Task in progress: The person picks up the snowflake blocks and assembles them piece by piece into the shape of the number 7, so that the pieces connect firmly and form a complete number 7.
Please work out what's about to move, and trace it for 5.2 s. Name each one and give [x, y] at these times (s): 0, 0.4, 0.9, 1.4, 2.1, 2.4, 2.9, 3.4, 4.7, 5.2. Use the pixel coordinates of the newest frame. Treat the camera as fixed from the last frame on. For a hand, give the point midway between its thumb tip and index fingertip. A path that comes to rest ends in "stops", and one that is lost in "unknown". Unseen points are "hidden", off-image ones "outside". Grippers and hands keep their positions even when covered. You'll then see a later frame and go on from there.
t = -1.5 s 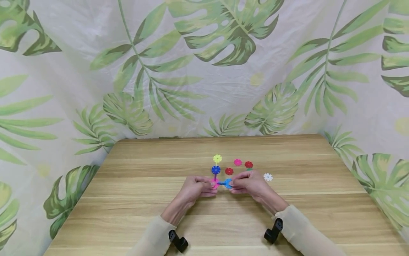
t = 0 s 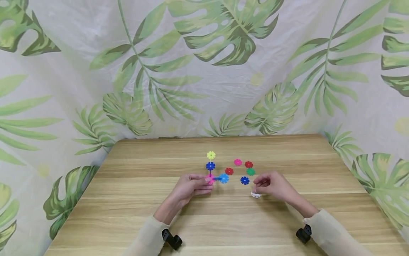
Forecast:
white snowflake block: [256, 194] [255, 192] [254, 192] [255, 192] [244, 188] [240, 181] [233, 178] [232, 180] [229, 177] [227, 174]
left hand: [203, 179] [202, 179] [201, 178] [203, 179] [203, 178] [203, 178] [204, 179] [204, 181] [201, 175] [212, 175]
right hand: [245, 187] [245, 193] [246, 194] [246, 193] [238, 186] [233, 179] [227, 178] [225, 180] [221, 177] [220, 174]

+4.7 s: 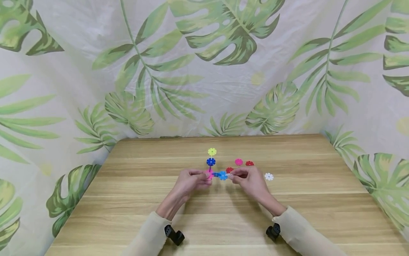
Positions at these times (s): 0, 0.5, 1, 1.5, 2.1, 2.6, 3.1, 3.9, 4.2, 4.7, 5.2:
multicolored snowflake block assembly: [217, 175] [215, 171] [213, 169] [211, 169] [210, 168] [208, 168] [208, 167] [212, 168] [213, 170] stops
white snowflake block: [229, 176] [228, 173] [224, 175] [221, 175] [220, 174] [219, 174] [219, 173] [224, 174] [224, 176] [224, 177] [222, 179]
white snowflake block: [269, 176] [269, 176] [269, 176] [268, 176] [269, 177] [268, 176] [253, 177] [231, 182] stops
left hand: [202, 174] [213, 175] [211, 173] [208, 174] [207, 172] [206, 172] [206, 172] [210, 173] [210, 175] stops
right hand: [222, 176] [220, 173] [231, 172] [259, 174] [261, 178] [261, 177] [247, 175] [225, 180] [224, 179] stops

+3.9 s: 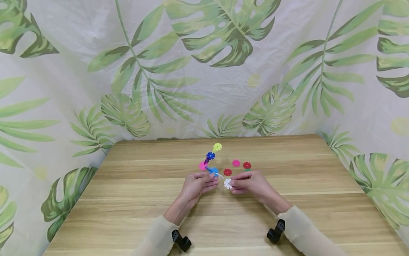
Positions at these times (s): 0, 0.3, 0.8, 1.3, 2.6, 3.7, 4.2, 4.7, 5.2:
multicolored snowflake block assembly: [210, 170] [210, 171] [211, 172] [210, 174] [204, 169] [203, 168] stops
white snowflake block: [221, 176] [221, 177] [221, 179] [219, 180] [213, 176] stops
white snowflake block: [228, 183] [227, 183] [228, 184] [225, 184] [217, 179] [217, 179] [217, 176] stops
green snowflake block: hidden hidden hidden hidden [248, 173] [246, 173] [230, 179] [226, 179] [225, 178]
right hand: [222, 182] [221, 181] [222, 181] [219, 181] [241, 169] [240, 173] [224, 179] [220, 180] [219, 179]

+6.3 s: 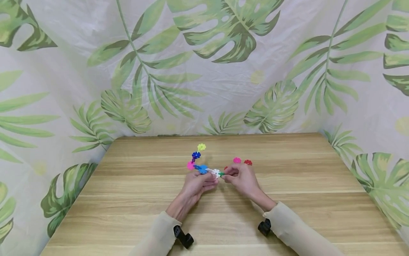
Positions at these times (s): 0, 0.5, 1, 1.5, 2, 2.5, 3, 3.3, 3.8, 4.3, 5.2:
dark blue snowflake block: hidden hidden [243, 179] [243, 179] [243, 179] [243, 182] [233, 181] [232, 180] [229, 179] [229, 181] [224, 176]
right hand: [215, 175] [223, 174] [235, 177] [235, 178] [236, 179] [236, 180] [229, 178] [227, 177] [224, 177] [223, 179] [219, 174]

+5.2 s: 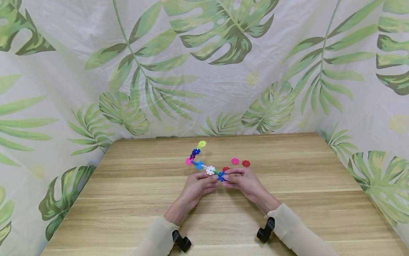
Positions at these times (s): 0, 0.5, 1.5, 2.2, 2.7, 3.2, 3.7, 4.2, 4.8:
red snowflake block: [246, 164] [246, 164] [245, 164] [245, 163] [246, 164] [240, 166] [229, 173] [225, 175] [223, 175]
right hand: [217, 175] [215, 176] [239, 160] [237, 164] [239, 164] [233, 166] [224, 174] [219, 177] [216, 177]

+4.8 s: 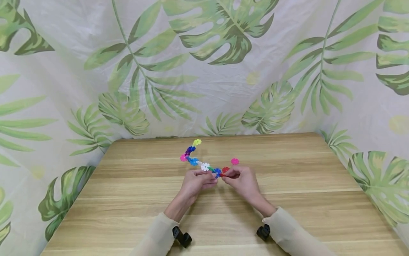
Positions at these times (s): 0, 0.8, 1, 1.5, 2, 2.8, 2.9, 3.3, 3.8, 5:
red snowflake block: [226, 169] [226, 169] [226, 169] [225, 169] [225, 170] [228, 175] [229, 175] [231, 176] [228, 181] [224, 181]
right hand: [216, 177] [217, 175] [224, 168] [218, 168] [218, 171] [221, 173] [222, 173] [225, 174] [221, 179] [218, 179]

